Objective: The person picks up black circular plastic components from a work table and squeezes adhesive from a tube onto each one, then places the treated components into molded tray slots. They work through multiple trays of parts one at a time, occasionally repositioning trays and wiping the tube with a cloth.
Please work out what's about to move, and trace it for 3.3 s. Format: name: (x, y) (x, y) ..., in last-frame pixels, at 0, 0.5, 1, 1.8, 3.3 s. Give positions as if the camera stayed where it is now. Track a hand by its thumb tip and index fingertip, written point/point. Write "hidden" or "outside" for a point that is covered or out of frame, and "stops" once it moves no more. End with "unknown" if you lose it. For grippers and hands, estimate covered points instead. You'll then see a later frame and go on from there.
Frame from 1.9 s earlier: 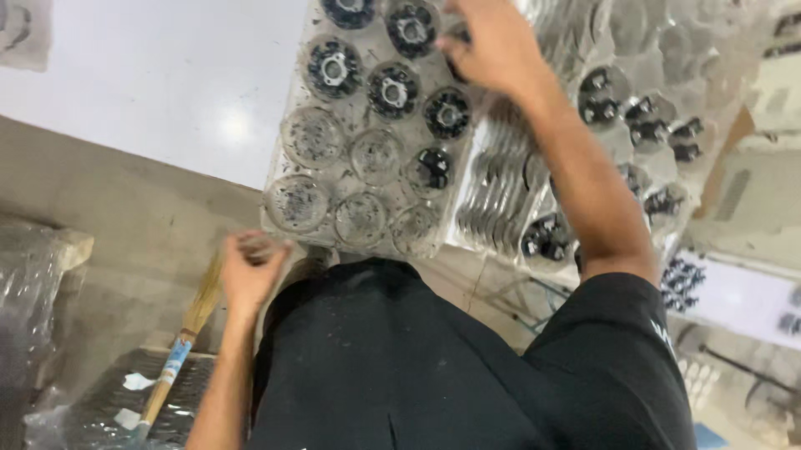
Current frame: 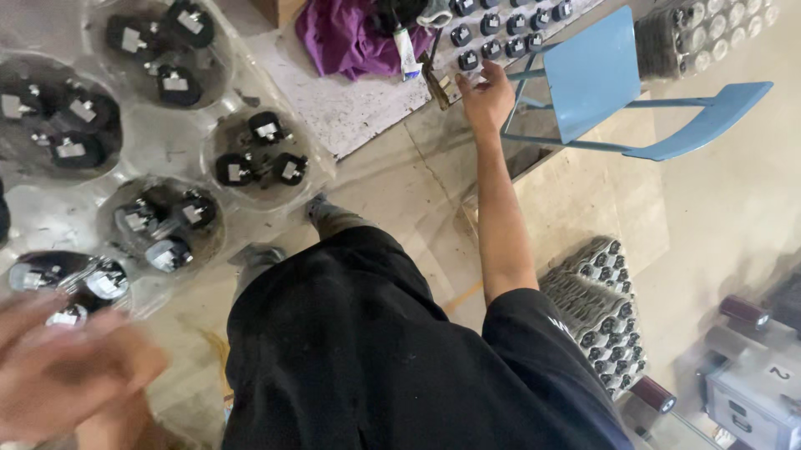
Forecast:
small black coil: (468, 60) (483, 66) (461, 150) outside outside
small black coil: hidden hidden hidden (141, 184) outside
right hand: (451, 62)/(484, 42) (472, 43)/(497, 31) (453, 137)/(469, 128) outside outside

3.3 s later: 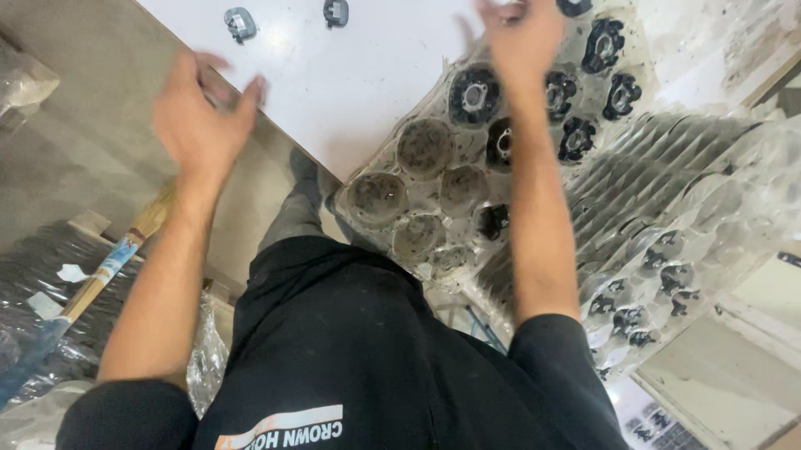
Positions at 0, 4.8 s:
clear molded plastic tray: (482, 144) outside
small black coil: (239, 24) (268, 9)
left hand: (264, 88)/(223, 69) (281, 54)/(262, 10)

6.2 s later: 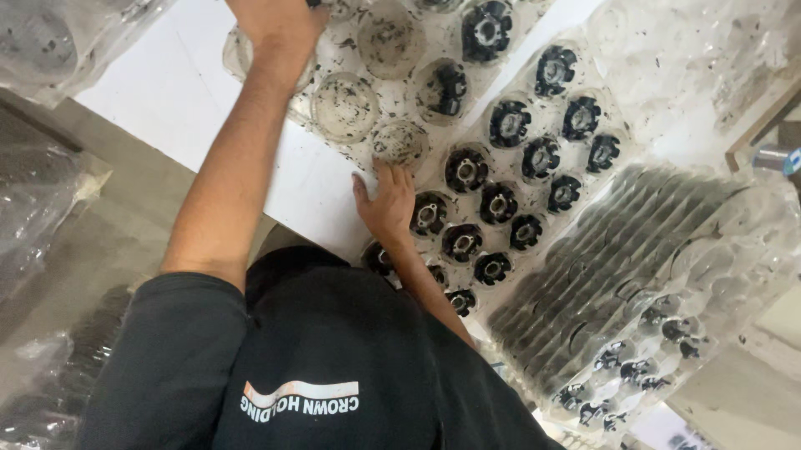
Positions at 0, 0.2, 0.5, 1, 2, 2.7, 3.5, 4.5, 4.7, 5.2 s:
clear molded plastic tray: (388, 56) (396, 83) (418, 254) stops
white and blue adhesive tube: hidden hidden hidden hidden (596, 398) (657, 446) (541, 355) (490, 349) (483, 354) (480, 346)
black circular stator: (379, 259) (379, 259) (379, 259) (379, 259) (379, 259) (379, 259) (399, 265) (479, 317) (479, 328) (485, 332)
right hand: (352, 172)/(373, 152) (383, 208)/(399, 186) (470, 332)/(476, 311) outside (588, 391)/(597, 397) outside/(657, 445) (546, 364)/(553, 349) (485, 347)/(503, 375) (482, 350)/(493, 381) (486, 355)/(490, 374)

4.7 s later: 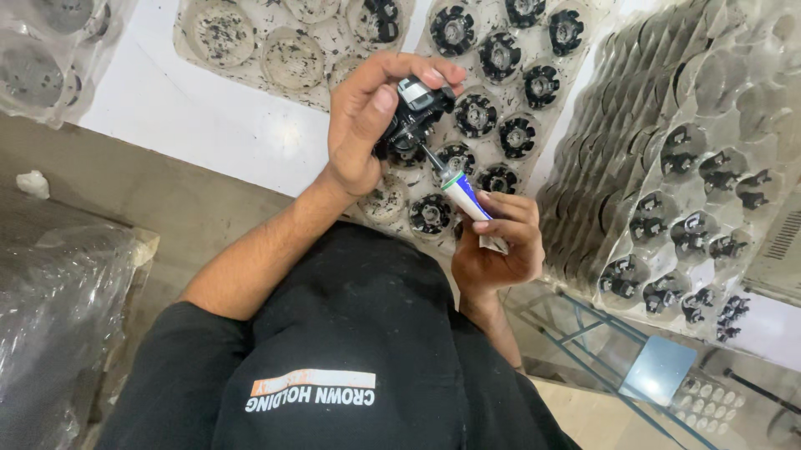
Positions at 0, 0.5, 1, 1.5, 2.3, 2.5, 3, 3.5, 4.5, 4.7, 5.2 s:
white and blue adhesive tube: (466, 199) (458, 189) (466, 192) (476, 186) (464, 181) (508, 182) (518, 188) (532, 151) (520, 173) (518, 171) (519, 164)
black circular stator: (411, 117) (416, 102) (429, 106) (412, 115) (401, 122) (376, 141) (392, 204) stops
black circular stator: (420, 151) (420, 151) (420, 151) (420, 151) (420, 151) (420, 151) (407, 144) (442, 126) (506, 84) (500, 82) (478, 70)
left hand: (385, 94)/(429, 88) (399, 97)/(437, 92) (398, 90)/(438, 84) (361, 89)/(407, 78) (353, 93)/(397, 91) (355, 111)/(379, 112) (406, 167)/(406, 151) (445, 138)/(434, 116) (496, 77)/(529, 50) (491, 76)/(524, 52) (448, 36)/(493, 19)
right hand: (465, 198)/(486, 222) (472, 204)/(477, 213) (481, 204)/(488, 222) (475, 183)/(496, 218) (473, 189)/(492, 209) (501, 188)/(529, 206) (509, 191)/(534, 205) (524, 162)/(548, 170) (527, 176)/(535, 206) (526, 173)/(537, 204) (527, 166)/(537, 197)

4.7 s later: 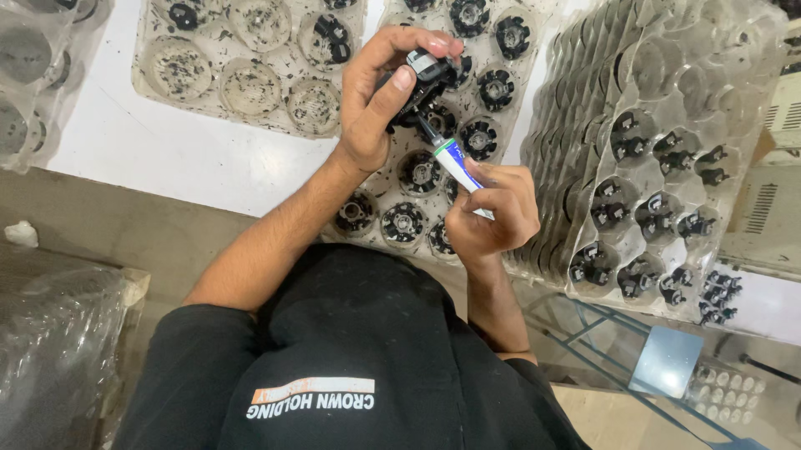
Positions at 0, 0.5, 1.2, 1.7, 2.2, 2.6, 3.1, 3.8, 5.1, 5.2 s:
white and blue adhesive tube: (458, 167) (459, 160) (458, 156) (474, 155) (491, 194) (488, 198) (505, 196) (475, 190) (464, 182) (464, 180)
black circular stator: (419, 84) (401, 75) (396, 96) (378, 92) (369, 164) (354, 157) stops
black circular stator: (421, 172) (421, 172) (421, 172) (421, 172) (421, 172) (420, 176) (425, 160) (433, 108) (419, 107) (411, 105)
left hand: (404, 78)/(436, 53) (363, 46)/(406, 27) (356, 65)/(401, 58) (342, 59)/(386, 56) (384, 147)/(396, 133) (422, 198)/(418, 174) (417, 163)/(415, 149) (408, 78)/(446, 69) (386, 70)/(426, 58) (375, 70)/(416, 59)
right hand: (468, 169)/(477, 197) (468, 163)/(478, 190) (466, 158)/(479, 187) (472, 162)/(493, 184) (486, 198)/(507, 216) (484, 204)/(503, 218) (494, 206)/(519, 216) (477, 192)/(492, 221) (471, 196)/(480, 215) (472, 190)/(481, 212)

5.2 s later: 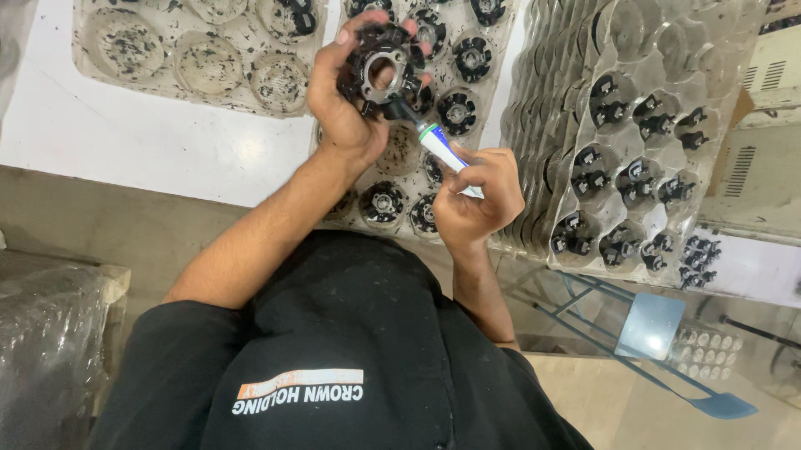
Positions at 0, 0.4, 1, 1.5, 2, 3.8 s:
white and blue adhesive tube: (443, 151) (443, 148) (443, 154) (501, 185) (514, 234) (728, 287)
black circular stator: (383, 72) (384, 91) (387, 97) (393, 120) (436, 158) hidden
left hand: (342, 35)/(386, 22) (345, 58)/(387, 56) (347, 65)/(390, 67) (373, 72)/(394, 80) (416, 149)/(430, 129) (733, 244)/(729, 237)
right hand: (451, 162)/(462, 183) (451, 156)/(461, 182) (448, 163)/(461, 185) (492, 185)/(514, 214) (514, 236)/(535, 254) (731, 277)/(735, 289)

